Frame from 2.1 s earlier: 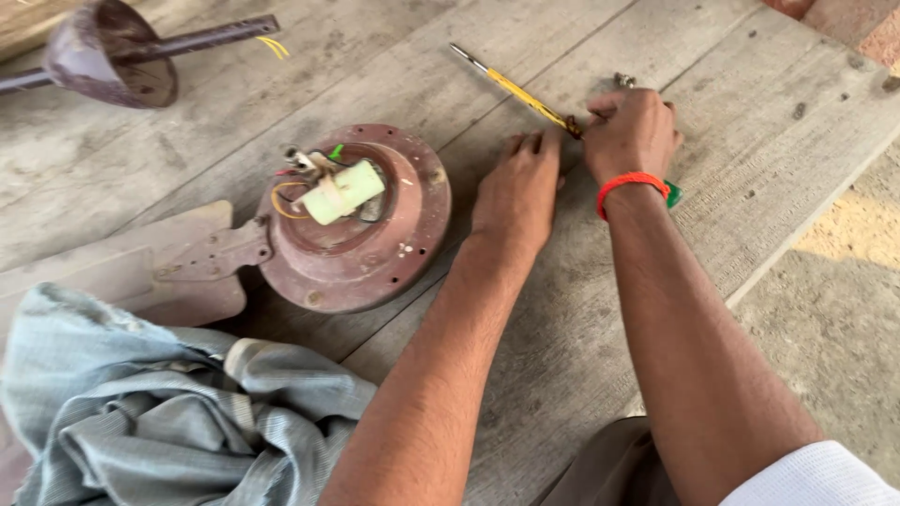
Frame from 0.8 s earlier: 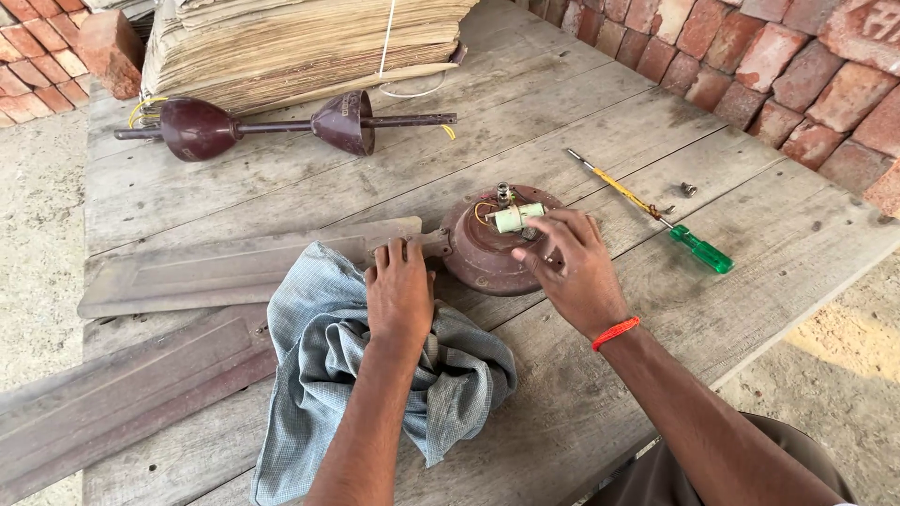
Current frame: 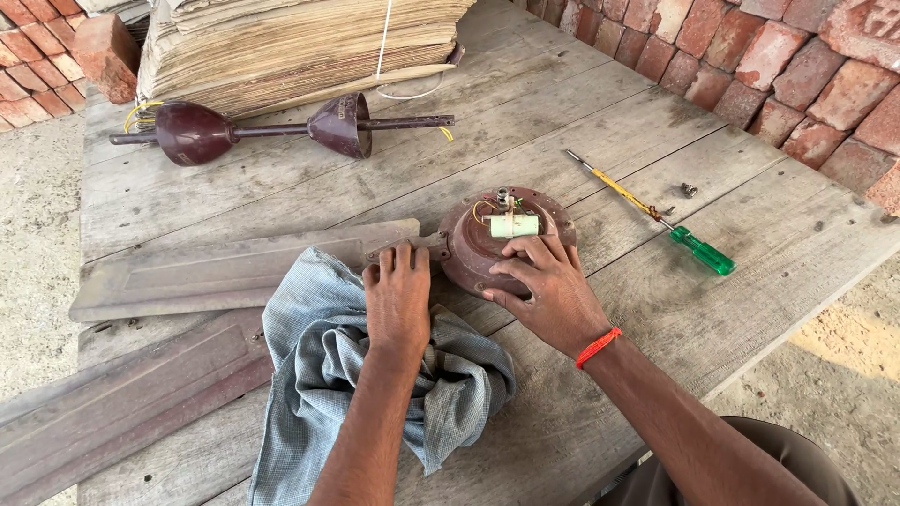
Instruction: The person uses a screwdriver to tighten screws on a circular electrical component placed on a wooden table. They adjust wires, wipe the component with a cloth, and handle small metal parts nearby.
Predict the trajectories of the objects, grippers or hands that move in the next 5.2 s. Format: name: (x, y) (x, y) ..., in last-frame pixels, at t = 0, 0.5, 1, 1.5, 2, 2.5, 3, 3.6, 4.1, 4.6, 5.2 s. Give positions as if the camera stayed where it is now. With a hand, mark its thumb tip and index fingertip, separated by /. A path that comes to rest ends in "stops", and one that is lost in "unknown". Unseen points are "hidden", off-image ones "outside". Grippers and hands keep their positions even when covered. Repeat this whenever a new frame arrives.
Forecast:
green-handled screwdriver with yellow shaft: (652, 212) (652, 212) (652, 212) (652, 212) (652, 212) (652, 212) (652, 212) (649, 213) (640, 187) (491, 114) (457, 119)
dusty brown fan blade: (236, 273) (225, 293) (234, 291) (232, 292) (232, 293) (234, 294) (233, 295) (226, 301) stops
left hand: (411, 309)/(418, 251) (412, 305)/(416, 254) (430, 300)/(380, 243) (422, 305)/(379, 254) (415, 309)/(379, 257) (418, 309)/(380, 259) (413, 312)/(380, 257) (512, 267)/(505, 206) (490, 275)/(491, 216) (366, 218)/(349, 168) (437, 123)/(452, 90)
right hand: (487, 301)/(498, 277) (489, 299)/(499, 279) (491, 300)/(501, 281) (493, 299)/(502, 285) (492, 301)/(502, 287) (493, 301)/(501, 287) (509, 274)/(507, 269) (676, 259)/(691, 229) (669, 231)/(674, 215) (532, 112)/(536, 99) (422, 77)/outside

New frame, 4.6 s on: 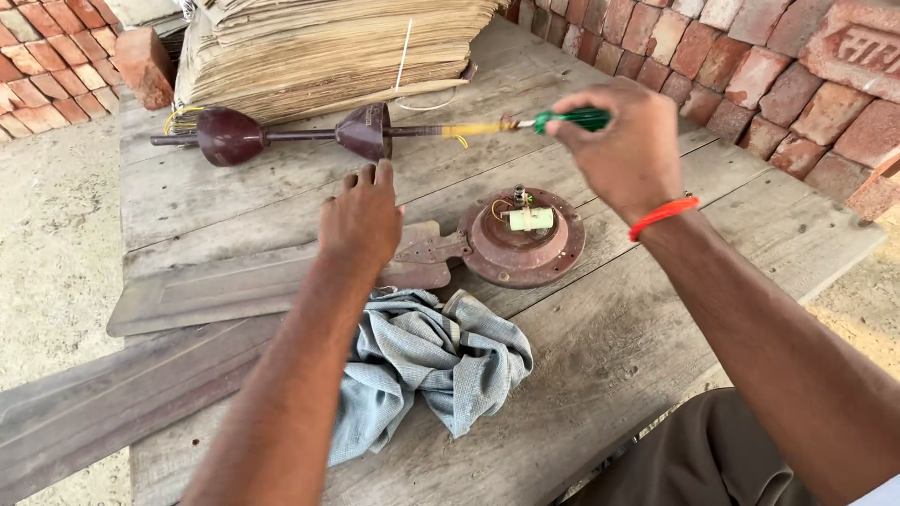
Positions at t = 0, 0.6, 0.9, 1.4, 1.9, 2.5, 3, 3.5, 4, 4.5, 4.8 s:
green-handled screwdriver with yellow shaft: (515, 125) (479, 126) (479, 121) (479, 118) (477, 122) (473, 122) (471, 120) (469, 123) (459, 108) (451, 95) (450, 87)
left hand: (400, 215)/(386, 171) (470, 131)/(484, 103) (476, 128)/(484, 109) (491, 130)/(481, 115) (486, 127)/(482, 114) (483, 130)/(479, 114) (482, 128)/(478, 115) (480, 129)/(477, 116) (477, 121)/(471, 102) (477, 100)/(466, 94) (466, 94)/(464, 86)
right hand: (553, 123)/(556, 112) (468, 92)/(471, 30) (468, 87)/(469, 21) (466, 89)/(467, 17) (464, 89)/(465, 17) (462, 87)/(462, 18) (462, 90)/(460, 25) (462, 86)/(459, 29) (442, 3)/(447, 55) outside/(453, 35) outside/(463, 26)

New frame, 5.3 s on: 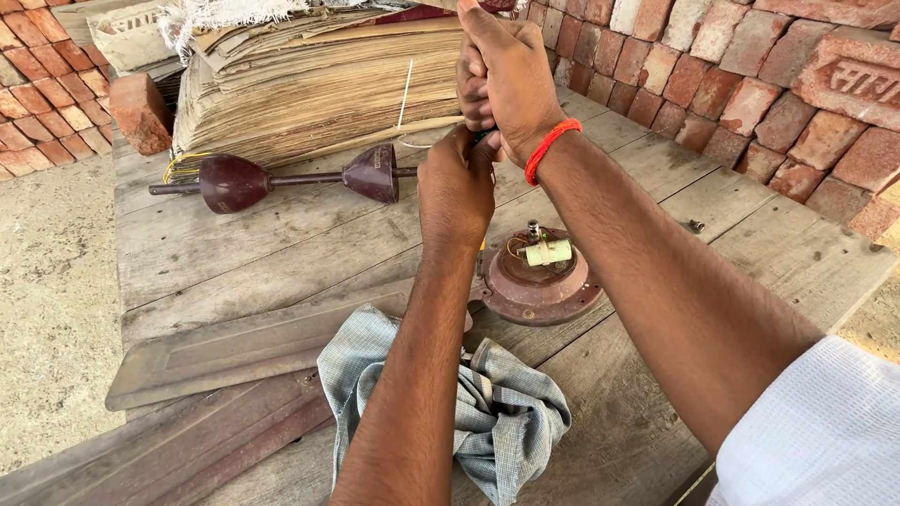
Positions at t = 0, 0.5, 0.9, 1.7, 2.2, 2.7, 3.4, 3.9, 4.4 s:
green-handled screwdriver with yellow shaft: (485, 138) (477, 140) (474, 145) (467, 158) (458, 154) (464, 163) (471, 175) (469, 157) (466, 173)
left hand: (496, 131)/(492, 141) (494, 136)/(489, 150) (500, 140)/(487, 164) (479, 167)/(463, 168) (474, 165)/(452, 160) (462, 169)/(457, 157) (463, 165)/(466, 158) (477, 169)/(466, 157) (477, 171)/(476, 158)
right hand: outside/(493, 74) (459, 5)/(488, 76) (452, 18)/(494, 78) (427, 50)/(386, 68) (406, 57)/(368, 58) (445, 36)/(412, 36) (449, 37)/(426, 34) (459, 51)/(423, 53) (478, 37)/(444, 49)

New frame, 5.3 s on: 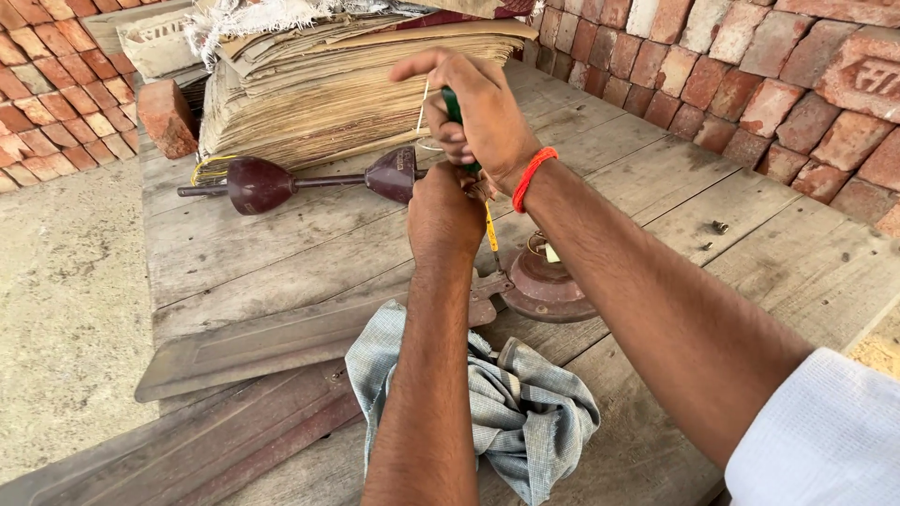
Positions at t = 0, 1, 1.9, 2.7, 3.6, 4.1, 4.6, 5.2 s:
green-handled screwdriver with yellow shaft: (472, 171) (485, 183) (493, 184) (492, 167) (512, 163) (509, 176) stops
left hand: (482, 182)/(467, 181) (484, 187)/(483, 177) (500, 175)/(489, 190) (502, 178)/(492, 190) (520, 186)/(513, 193) (517, 194)/(512, 206) (519, 186)/(509, 211) (515, 190)/(507, 214)
right hand: (443, 75)/(396, 84) (475, 57)/(460, 97) (462, 58)/(468, 105) (472, 48)/(477, 101) (493, 50)/(493, 95) (486, 74)/(492, 114) (463, 55)/(488, 116) (462, 55)/(482, 118)

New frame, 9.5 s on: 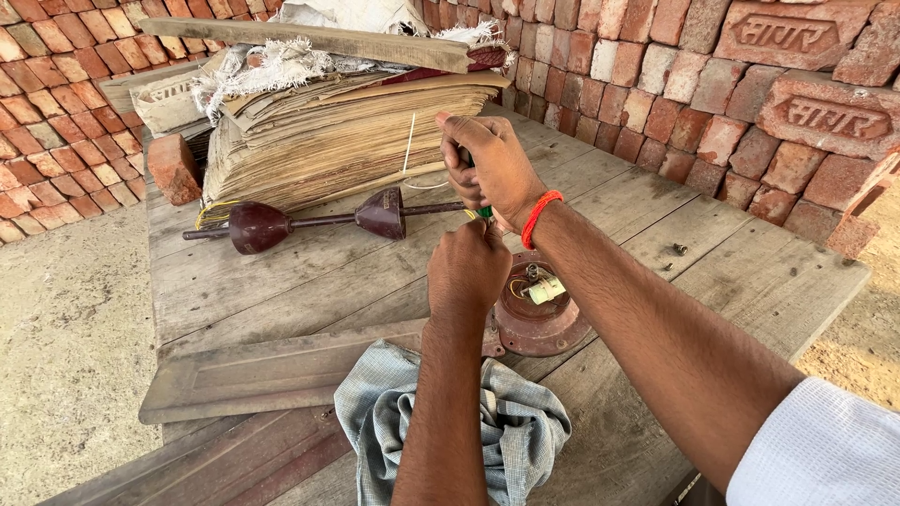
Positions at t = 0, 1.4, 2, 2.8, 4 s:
green-handled screwdriver with yellow shaft: (485, 214) (478, 208) (487, 205) (483, 213) (489, 243)
left hand: (494, 226)/(492, 248) (488, 228)/(479, 246) (495, 255)/(481, 239) (499, 257)/(484, 245) (498, 264)/(482, 243)
right hand: (442, 114)/(460, 165) (436, 115)/(456, 161) (464, 99)/(477, 147) (457, 95)/(447, 137) (458, 95)/(449, 144)

